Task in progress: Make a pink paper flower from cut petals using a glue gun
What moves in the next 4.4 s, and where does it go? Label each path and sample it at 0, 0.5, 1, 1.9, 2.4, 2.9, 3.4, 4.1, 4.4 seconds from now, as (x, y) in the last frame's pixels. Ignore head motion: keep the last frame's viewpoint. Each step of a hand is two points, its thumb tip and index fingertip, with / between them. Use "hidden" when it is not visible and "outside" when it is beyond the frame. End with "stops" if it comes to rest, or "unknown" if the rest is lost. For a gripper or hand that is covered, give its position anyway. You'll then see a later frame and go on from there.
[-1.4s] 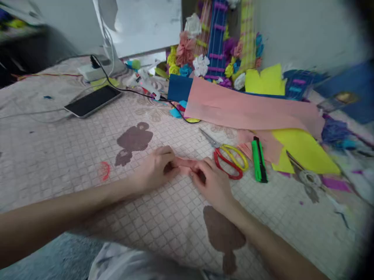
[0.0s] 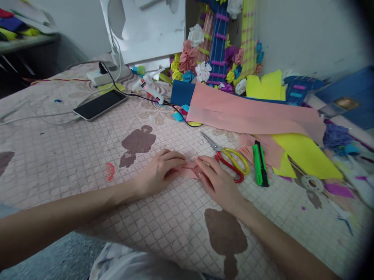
pink paper petal: (189, 170) (186, 170) (188, 166) (188, 164) (198, 150) (202, 153) (202, 156) stops
left hand: (179, 170)/(190, 163) (182, 177)/(188, 168) (180, 162)/(182, 163) (178, 159)/(181, 156) (205, 154)/(204, 156) (212, 159)/(211, 161) (207, 151)/(207, 157) stops
right hand: (203, 175)/(194, 161) (200, 180)/(190, 176) (199, 165)/(197, 169) (197, 164)/(199, 166) (213, 160)/(215, 163) (211, 162)/(212, 168) (210, 164)/(209, 169) (206, 166)/(207, 169) (207, 164)/(206, 171)

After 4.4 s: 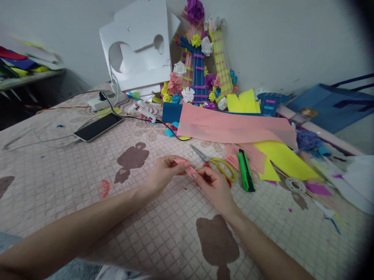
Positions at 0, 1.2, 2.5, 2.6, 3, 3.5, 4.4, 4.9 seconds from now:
pink paper petal: (189, 168) (186, 165) (196, 169) (193, 170) (193, 170) (189, 171) (182, 170) (242, 162)
green utility knife: (245, 171) (245, 171) (245, 171) (245, 171) (245, 171) (245, 171) (250, 172) (254, 172)
left hand: (191, 163)/(192, 167) (183, 157)/(182, 160) (185, 158)/(185, 159) (188, 161)/(186, 163) (191, 167)/(189, 167) (188, 163)/(183, 167) (183, 161)/(184, 165) (247, 155)/(249, 157)
right hand: (194, 174)/(195, 180) (193, 177)/(195, 181) (199, 170)/(203, 178) (197, 172)/(201, 180) (196, 171)/(200, 180) (193, 174)/(197, 181) (230, 160)/(230, 162) (239, 164)/(247, 162)

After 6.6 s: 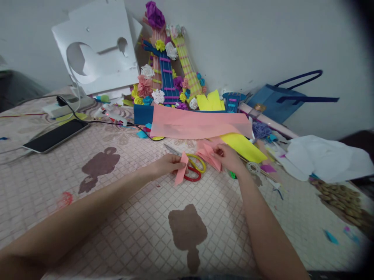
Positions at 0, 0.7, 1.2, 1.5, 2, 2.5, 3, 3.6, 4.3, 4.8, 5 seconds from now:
pink paper petal: (182, 169) (175, 170) (176, 170) (171, 164) (174, 166) (176, 162) (176, 164) (176, 166) (176, 169) stops
pink paper petal: (212, 157) (181, 173) (181, 173) (183, 167) (179, 160) (182, 160) (183, 162) (178, 166) (177, 169) stops
left hand: (187, 167)/(188, 169) (180, 164)/(182, 167) (180, 162)/(182, 168) (173, 154)/(174, 159) (176, 157)/(179, 163) (175, 157)/(177, 159) (176, 162)/(172, 155) (176, 161)/(174, 161) stops
right hand: (213, 154)/(216, 155) (177, 166)/(183, 168) (177, 164)/(183, 167) (183, 160)/(188, 165) (182, 162)/(183, 167) (185, 160)/(188, 166) (184, 160)/(190, 168) (180, 164)/(184, 170) (179, 167)/(183, 173) (179, 169)/(183, 174) (178, 170)/(182, 174)

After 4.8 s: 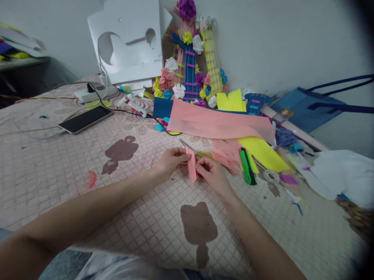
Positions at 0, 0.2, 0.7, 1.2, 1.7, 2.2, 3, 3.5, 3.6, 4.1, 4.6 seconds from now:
pink paper petal: (192, 166) (191, 166) (190, 165) (192, 168) (192, 164) (194, 163) (242, 146) (220, 154) (213, 152) (196, 170) (194, 168)
pink paper petal: (193, 166) (193, 166) (192, 166) (193, 168) (194, 164) (198, 162) (216, 143) (211, 144) (210, 144) (205, 144) (205, 144)
left hand: (192, 156)/(190, 155) (192, 157)/(190, 155) (192, 156)/(189, 155) (192, 156)/(189, 154) (196, 157)/(193, 158) (195, 156)/(193, 155) (213, 147)/(213, 143) (223, 146)/(220, 151) (217, 149)/(213, 152) (197, 165)/(194, 166) (197, 163)/(194, 163)
right hand: (196, 165)/(199, 170) (194, 166)/(198, 171) (194, 163)/(196, 170) (193, 164)/(197, 170) (197, 159)/(198, 167) (202, 157)/(203, 163) (247, 145)/(245, 151) (227, 149)/(224, 156) (241, 146)/(234, 152) (227, 164)/(226, 157) (231, 156)/(227, 156)

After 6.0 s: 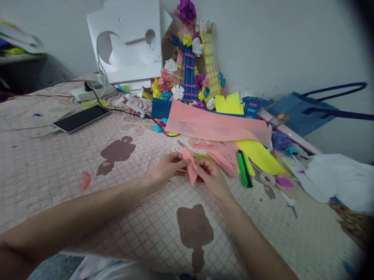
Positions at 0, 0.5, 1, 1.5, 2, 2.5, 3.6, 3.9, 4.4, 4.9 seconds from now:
pink paper petal: (191, 167) (190, 167) (192, 169) (192, 173) (192, 173) (189, 171) (193, 174) (193, 175) (193, 174) (190, 167)
pink paper petal: (193, 168) (194, 171) (194, 171) (194, 170) (195, 166) (202, 170) (201, 175) (197, 177) (195, 174) (191, 168)
left hand: (193, 160)/(189, 162) (195, 167)/(192, 163) (196, 166)/(194, 165) (197, 169)/(195, 169) (196, 164)/(193, 167) (194, 162)/(192, 165) (194, 165)/(192, 169) (195, 168)/(194, 170) (196, 169)/(193, 169) (192, 159)/(189, 160)
right hand: (194, 164)/(196, 170) (196, 165)/(198, 163) (197, 164)/(196, 169) (196, 164)/(197, 166) (196, 163)/(197, 168) (204, 161)/(206, 166) (201, 165)/(202, 169) (197, 168)/(198, 170) (197, 166)/(198, 170) (191, 168)/(195, 177)

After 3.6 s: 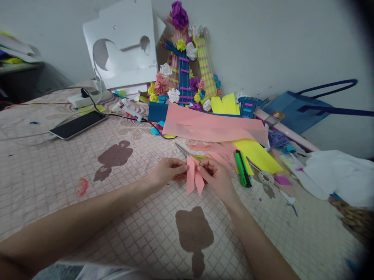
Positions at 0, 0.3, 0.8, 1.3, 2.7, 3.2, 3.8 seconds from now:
pink paper petal: (191, 176) (191, 177) (190, 176) (187, 169) hidden (173, 169) (172, 169)
pink paper petal: (198, 177) (195, 179) (192, 176) (189, 170) hidden (173, 169) (172, 169)
pink paper petal: hidden hidden hidden hidden (225, 156) (189, 167) (188, 168)
left hand: (191, 168)/(189, 171) (193, 170)/(191, 172) (193, 171)/(190, 171) (188, 161)/(186, 163) unknown
right hand: (198, 167)/(199, 171) (194, 170)/(196, 172) (194, 168)/(195, 172) (188, 171)/(192, 179) (227, 154)/(229, 158) (201, 163)/(202, 167) (224, 159)/(229, 162)

